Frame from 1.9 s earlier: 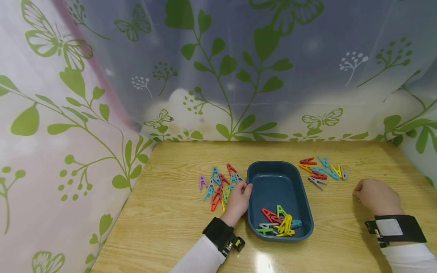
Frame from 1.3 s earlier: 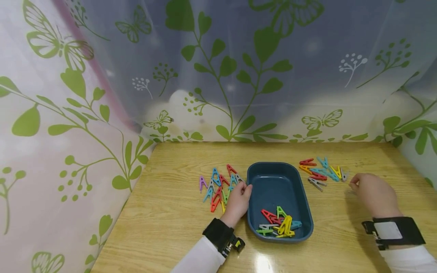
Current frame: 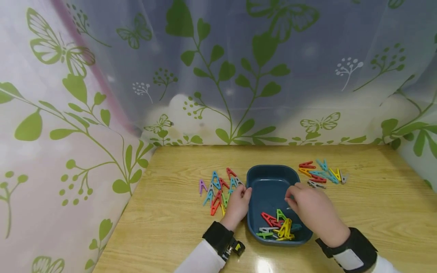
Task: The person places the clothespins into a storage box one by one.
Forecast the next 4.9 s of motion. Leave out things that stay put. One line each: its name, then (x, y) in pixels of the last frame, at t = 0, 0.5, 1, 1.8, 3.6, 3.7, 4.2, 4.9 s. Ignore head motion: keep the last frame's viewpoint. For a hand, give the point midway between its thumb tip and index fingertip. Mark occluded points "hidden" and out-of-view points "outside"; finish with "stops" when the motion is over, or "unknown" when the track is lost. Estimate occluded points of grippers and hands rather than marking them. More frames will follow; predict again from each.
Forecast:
gray clothespin: (315, 185) (315, 185) (315, 185) (315, 185) (315, 185) (314, 185) (314, 184) (295, 182)
right hand: (284, 198) (276, 213) (274, 216) (282, 199) (316, 191) (316, 191) (316, 188) (298, 188)

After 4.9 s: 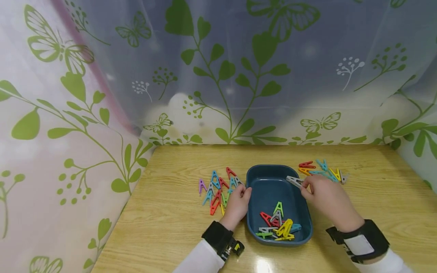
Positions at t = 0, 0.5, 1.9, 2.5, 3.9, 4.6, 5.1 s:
gray clothespin: (295, 182) (280, 199) (270, 201) stops
red clothespin: (317, 179) (317, 179) (317, 179) (317, 179) (312, 179) (311, 172) (281, 192)
right hand: (298, 188) (285, 203) (282, 202) (308, 178) (307, 180) (306, 172) (280, 194)

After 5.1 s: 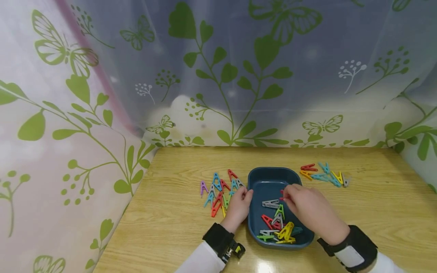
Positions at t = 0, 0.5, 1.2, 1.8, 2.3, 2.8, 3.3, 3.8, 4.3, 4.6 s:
red clothespin: (283, 195) hidden hidden hidden (292, 222) stops
right hand: (282, 197) (276, 217) (275, 221) (274, 219) (280, 206) (297, 178) (305, 174) (305, 177) stops

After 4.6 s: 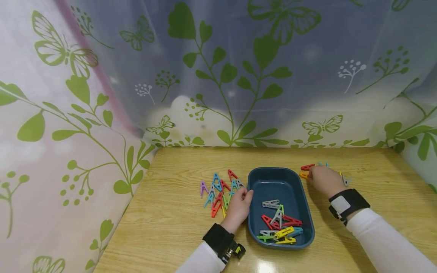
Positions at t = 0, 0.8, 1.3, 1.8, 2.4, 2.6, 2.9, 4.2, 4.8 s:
orange clothespin: (305, 176) (302, 167) (282, 184) (273, 210) (272, 217) stops
right hand: (305, 178) (303, 171) (286, 186) (277, 209) (276, 216) (276, 216) (276, 216) (308, 174) (319, 178)

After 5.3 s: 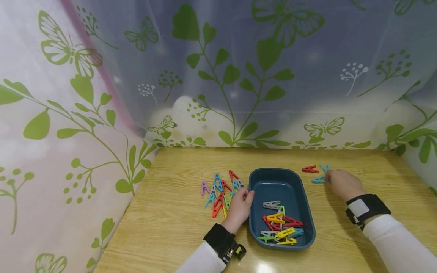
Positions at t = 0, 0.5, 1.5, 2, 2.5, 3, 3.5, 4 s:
light blue clothespin: (319, 180) (317, 175) (281, 200) (274, 218) (272, 217) (271, 217) (259, 213) (259, 213)
right hand: (321, 181) (319, 177) (286, 202) (279, 216) (278, 218) (277, 218) (285, 204) (313, 179)

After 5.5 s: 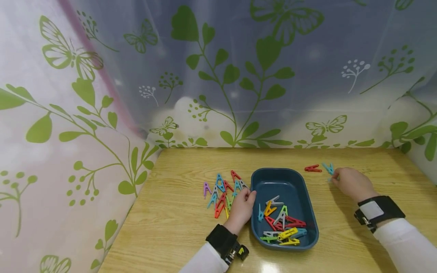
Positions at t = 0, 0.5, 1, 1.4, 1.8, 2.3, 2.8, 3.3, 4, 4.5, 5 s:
light blue clothespin: (330, 180) (314, 177) (292, 200) (288, 219) (288, 221) (287, 222) (286, 221) (287, 218) (294, 219) stops
right hand: (327, 179) (310, 178) (291, 202) (287, 217) (286, 221) (285, 220) (285, 219) (284, 218) (308, 185) (344, 172) (348, 179)

